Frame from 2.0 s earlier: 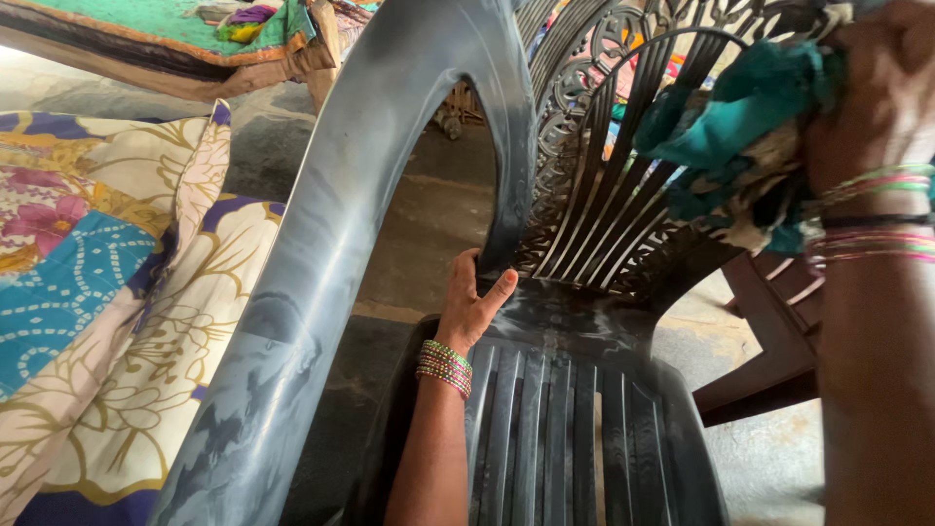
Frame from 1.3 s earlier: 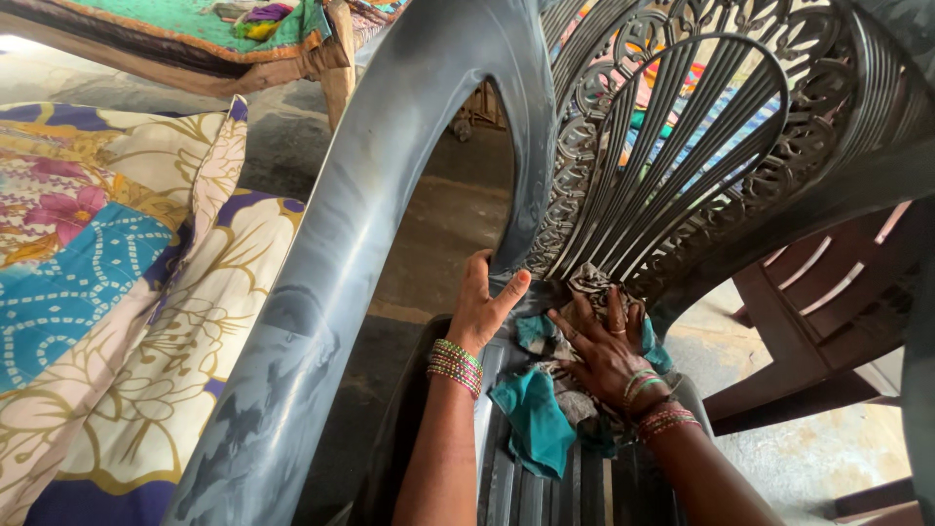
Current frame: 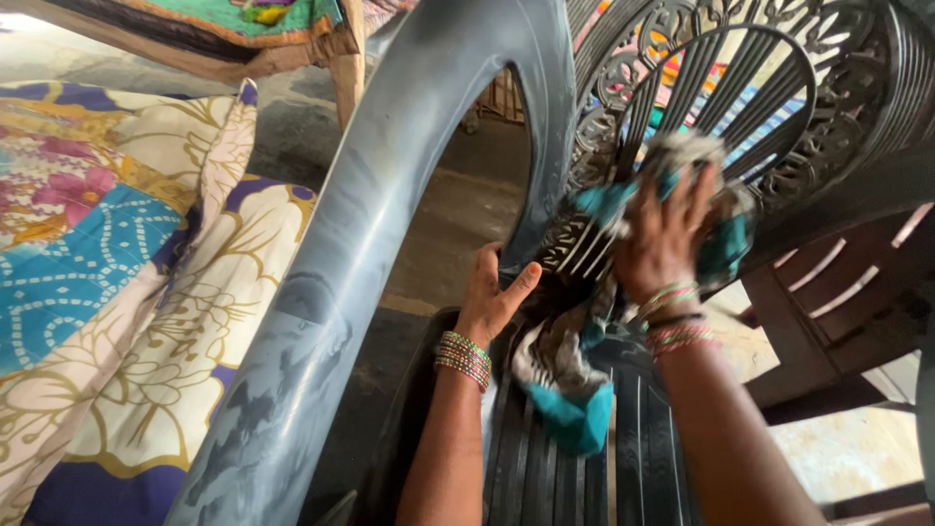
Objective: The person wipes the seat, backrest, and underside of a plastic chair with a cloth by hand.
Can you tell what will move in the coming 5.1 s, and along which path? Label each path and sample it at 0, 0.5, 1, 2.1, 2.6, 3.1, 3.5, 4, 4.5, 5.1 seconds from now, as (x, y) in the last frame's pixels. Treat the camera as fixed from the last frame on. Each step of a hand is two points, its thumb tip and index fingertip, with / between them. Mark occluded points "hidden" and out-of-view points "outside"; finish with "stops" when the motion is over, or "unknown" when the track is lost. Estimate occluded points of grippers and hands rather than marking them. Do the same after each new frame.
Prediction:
teal patterned cloth: (606, 270) (595, 341) (658, 215) (540, 398) (574, 393) (512, 432) (545, 400) (529, 418) (544, 404) (574, 400)
left hand: (536, 270)/(509, 248) (534, 271)/(508, 248) (536, 270)/(508, 246) (534, 268)/(513, 247) (533, 266)/(512, 246) (539, 269)/(511, 246) (545, 272)/(514, 244) (549, 277)/(513, 241) (560, 275)/(507, 228) (598, 349)/(603, 307)
right hand: (634, 235)/(650, 162) (627, 280)/(601, 248) (762, 123)/(783, 8) (530, 356)/(520, 309) (595, 346)/(595, 307) (504, 385)/(498, 370) (596, 338)/(593, 304) (545, 357)/(536, 323) (576, 350)/(590, 301) (616, 336)/(633, 298)

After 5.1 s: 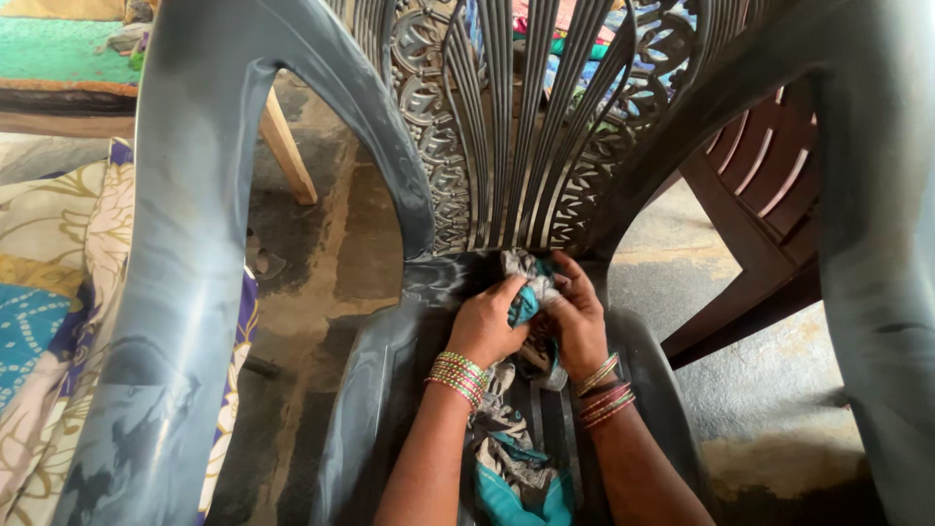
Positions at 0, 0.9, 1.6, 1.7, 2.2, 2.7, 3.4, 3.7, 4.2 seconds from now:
teal patterned cloth: (519, 377) (526, 356) (482, 387) (509, 379) (477, 389) (496, 379) (487, 381) (485, 383) (508, 385)
left hand: (531, 319)/(526, 275) (604, 365)/(608, 317) (503, 300)/(504, 296) (573, 354)/(575, 336) (468, 268)/(456, 268) (532, 313)/(529, 286) (512, 298)/(513, 281) (491, 289)/(490, 268) (529, 314)/(549, 270)
right hand: (549, 301)/(559, 256) (592, 277)/(614, 239) (588, 276)/(614, 243) (591, 273)/(616, 241) (592, 272)/(611, 239) (595, 272)/(615, 239) (595, 272)/(617, 238) (591, 271)/(615, 238) (584, 271)/(617, 234)

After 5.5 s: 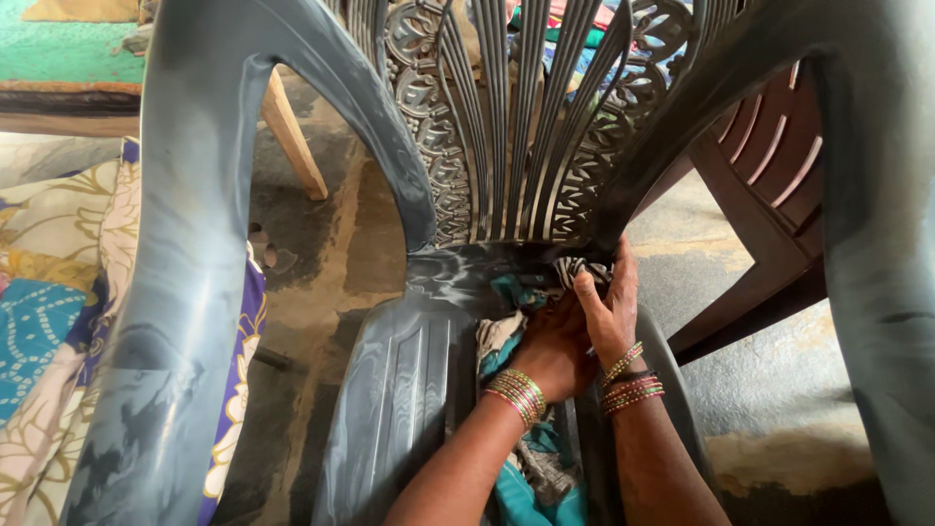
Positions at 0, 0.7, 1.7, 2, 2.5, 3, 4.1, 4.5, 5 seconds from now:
teal patterned cloth: (519, 394) (521, 396) (510, 381) (496, 381) (520, 391) (505, 378) (479, 376) (465, 377) (516, 377)
left hand: (601, 351)/(601, 295) (593, 346)/(594, 295) (560, 313)/(552, 271) (528, 289)/(497, 248) (591, 342)/(581, 283) (510, 273)/(507, 262) (478, 283)/(468, 243) (444, 269)/(396, 246) (586, 332)/(594, 293)

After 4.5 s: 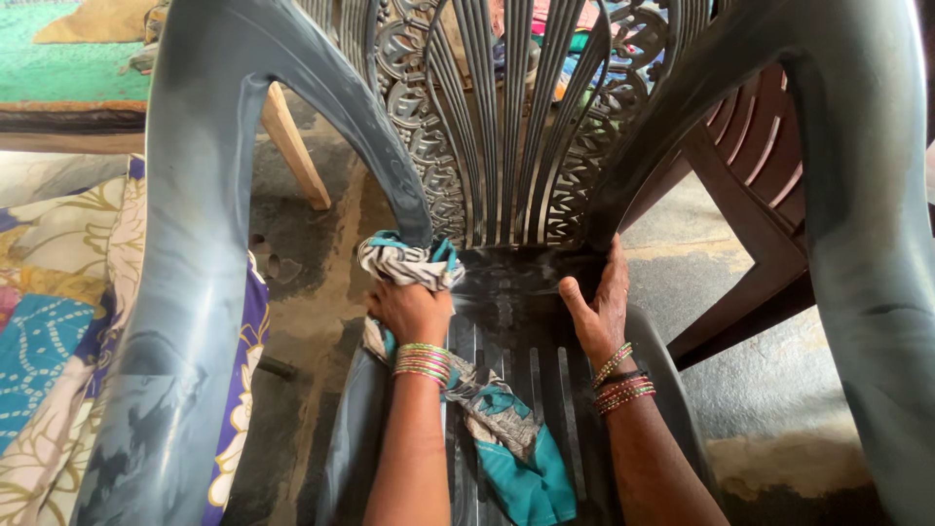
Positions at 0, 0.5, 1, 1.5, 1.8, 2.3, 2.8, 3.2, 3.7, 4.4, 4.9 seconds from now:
teal patterned cloth: (467, 380) (518, 378) (489, 378) (506, 385) (483, 408) (518, 336) (476, 392) (510, 344) (487, 376) (496, 350) (453, 337)
left hand: (444, 273)/(397, 251) (586, 333)/(593, 294) (476, 290)/(477, 293) (514, 299)/(512, 298) (442, 273)/(450, 271) (425, 253)/(414, 232) (435, 256)/(407, 234) (438, 256)/(408, 234) (445, 253)/(392, 229) (466, 276)/(471, 266) (438, 260)/(397, 250)
right hand: (562, 280)/(615, 233) (563, 279)/(614, 232) (561, 280)/(617, 234) (501, 323)/(537, 250) (455, 380)/(447, 326) (540, 320)/(543, 286) (433, 394)/(428, 346) (514, 311)/(513, 272) (485, 340)/(469, 306) (535, 294)/(541, 262) (566, 281)/(601, 245)

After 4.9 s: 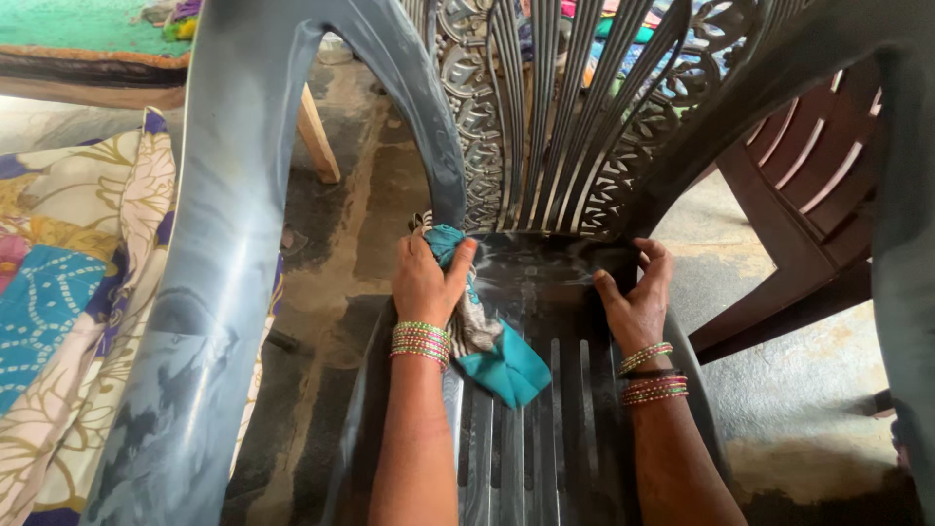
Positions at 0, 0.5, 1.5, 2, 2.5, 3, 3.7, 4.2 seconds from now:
teal patterned cloth: (475, 324) (477, 318) (456, 350) (457, 352) (460, 341) (513, 343) (508, 316) (519, 329)
left hand: (464, 244)/(422, 231) (457, 246)/(420, 221) (442, 277)/(419, 270) (453, 276)/(415, 278) (454, 262)/(440, 260) (538, 317)/(523, 287) (531, 296)/(510, 239) (512, 278)/(527, 248)
right hand: (596, 276)/(636, 241) (583, 280)/(618, 241) (579, 284)/(607, 247) (575, 286)/(601, 249) (576, 288)/(600, 253) (578, 289)/(599, 256) (584, 287)/(598, 254) (591, 288)/(599, 255)

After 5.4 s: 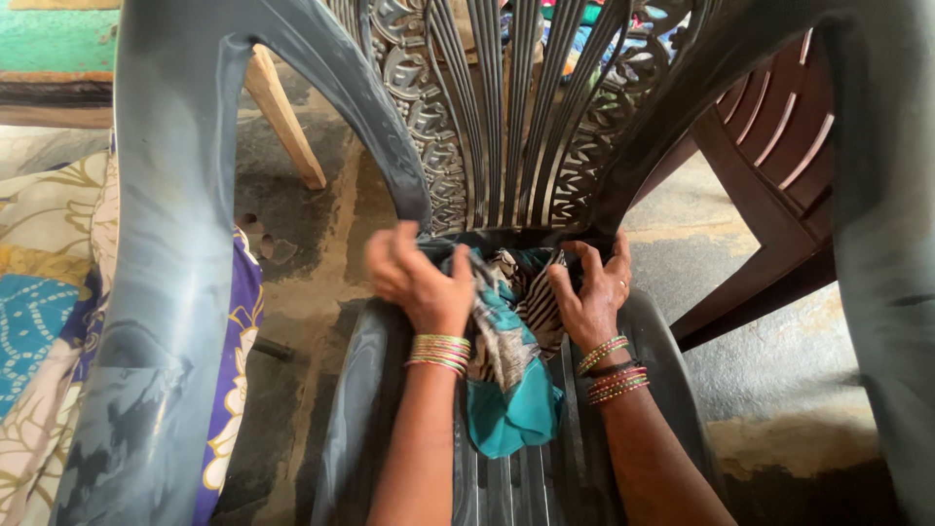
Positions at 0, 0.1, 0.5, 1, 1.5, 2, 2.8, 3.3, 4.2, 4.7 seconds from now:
teal patterned cloth: (511, 348) (505, 356) (505, 356) (476, 413) (501, 351) (458, 413) (474, 93) (465, 295) (431, 142) (497, 309)
left hand: (460, 247)/(405, 221) (433, 239)/(344, 229) (448, 244)/(409, 225) (449, 251)/(404, 219) (442, 254)/(402, 225) (438, 255)/(394, 228) (434, 258)/(391, 231) (396, 253)/(400, 233) (386, 252)/(403, 235) (383, 255)/(401, 234)
right hand: (550, 268)/(569, 248) (544, 275)/(567, 249) (514, 295)/(551, 242) (452, 396)/(427, 340) (522, 322)/(512, 263) (479, 369)/(449, 341) outside (465, 295)/(451, 252) (435, 101)/(440, 32) (519, 249)/(490, 210)

